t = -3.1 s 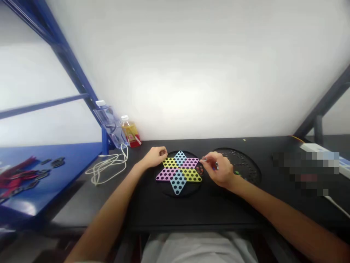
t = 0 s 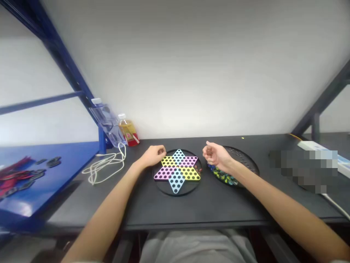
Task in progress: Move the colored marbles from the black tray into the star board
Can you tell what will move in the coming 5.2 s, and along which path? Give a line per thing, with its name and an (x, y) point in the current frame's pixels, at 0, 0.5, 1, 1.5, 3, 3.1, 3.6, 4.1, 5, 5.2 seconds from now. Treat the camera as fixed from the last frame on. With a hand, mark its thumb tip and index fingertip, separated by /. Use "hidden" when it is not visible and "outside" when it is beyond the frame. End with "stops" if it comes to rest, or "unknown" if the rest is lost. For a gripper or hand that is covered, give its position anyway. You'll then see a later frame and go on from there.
handful of red marbles: (209, 153) (209, 154) (209, 154) (210, 155) hidden hidden hidden (214, 148) hidden hidden
right hand: (206, 144)/(207, 154) (198, 163)/(201, 167) (198, 165)/(201, 167) (207, 145)/(211, 154) (209, 140)/(216, 150) (202, 147)/(209, 157) (197, 166)/(200, 166) (211, 138)/(209, 145) (199, 171)/(200, 172) (203, 157)/(204, 160)

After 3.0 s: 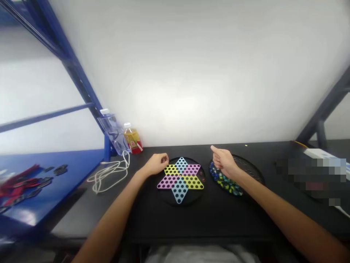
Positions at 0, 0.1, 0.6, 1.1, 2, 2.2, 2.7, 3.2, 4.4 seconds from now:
handful of red marbles: hidden hidden hidden (218, 156) hidden hidden (237, 149) hidden (223, 162)
right hand: (212, 147)/(219, 158) (206, 155)/(213, 164) (201, 174)/(203, 174) (214, 145)/(212, 152) (203, 179)/(204, 180) (207, 164)/(207, 168) (234, 139)/(234, 144) (219, 159)/(228, 165) (223, 156)/(224, 164)

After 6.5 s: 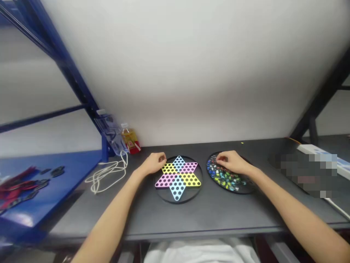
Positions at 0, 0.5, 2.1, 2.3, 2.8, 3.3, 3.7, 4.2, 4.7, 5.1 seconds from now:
star checkers board: (178, 177) (178, 177) (197, 148) (179, 142) (175, 171) (177, 174) stops
left hand: (166, 161)/(166, 162) (166, 161)/(166, 162) (191, 159)/(195, 149) (163, 130)/(162, 128) (165, 154)/(166, 155) (165, 156)/(166, 158) (165, 156)/(167, 158) (163, 153)/(163, 155) (160, 155)/(161, 151) (160, 155)/(160, 150)

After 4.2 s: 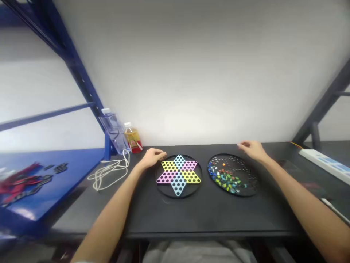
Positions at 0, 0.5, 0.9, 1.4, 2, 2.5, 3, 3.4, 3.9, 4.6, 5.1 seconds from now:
handful of red marbles: (220, 169) (220, 169) (220, 169) (220, 169) (220, 169) (220, 169) (220, 169) (217, 165) hidden hidden (228, 156)
left hand: (164, 153)/(165, 155) (162, 155)/(163, 151) (162, 154)/(161, 150) (161, 154)/(161, 150) (160, 155)/(159, 150) (158, 154)/(158, 150) stops
right hand: (239, 144)/(239, 146) (239, 151)/(238, 147) (239, 150)/(239, 147) (243, 151)/(240, 147) (243, 151)/(240, 147) (243, 151)/(240, 147) (225, 155)/(221, 154) (216, 165)/(213, 164) (221, 149)/(221, 155) (218, 168)/(220, 169) (222, 149)/(225, 155)

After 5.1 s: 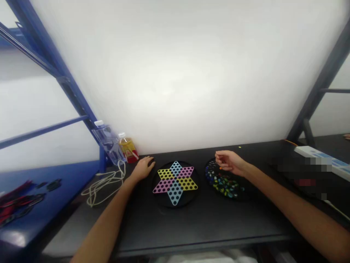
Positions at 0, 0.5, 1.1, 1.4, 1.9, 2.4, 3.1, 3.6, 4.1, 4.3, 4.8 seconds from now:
handful of red marbles: (222, 161) hidden hidden hidden hidden hidden (232, 160) hidden hidden hidden (203, 159)
right hand: (217, 154)/(221, 159) (218, 176)/(222, 175) (224, 148)/(231, 157) (224, 173)/(229, 174) (223, 167)/(225, 170) (224, 162)/(237, 168) (227, 154)/(235, 162) (230, 179)/(233, 178) (230, 181)/(233, 181) (222, 165)/(223, 167) (199, 149)/(200, 154)

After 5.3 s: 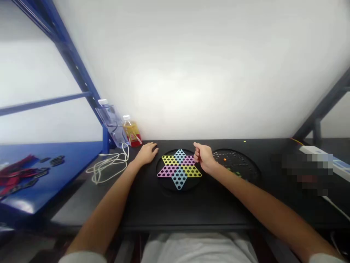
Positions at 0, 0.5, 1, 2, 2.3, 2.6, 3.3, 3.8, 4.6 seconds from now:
right hand: (194, 143)/(201, 150) (193, 145)/(198, 154) (190, 184)/(194, 184) (197, 163)/(199, 165) (199, 161)/(200, 162) (211, 149)/(212, 152) (231, 159)/(227, 158) (227, 161)/(225, 160) (183, 165)/(181, 166)

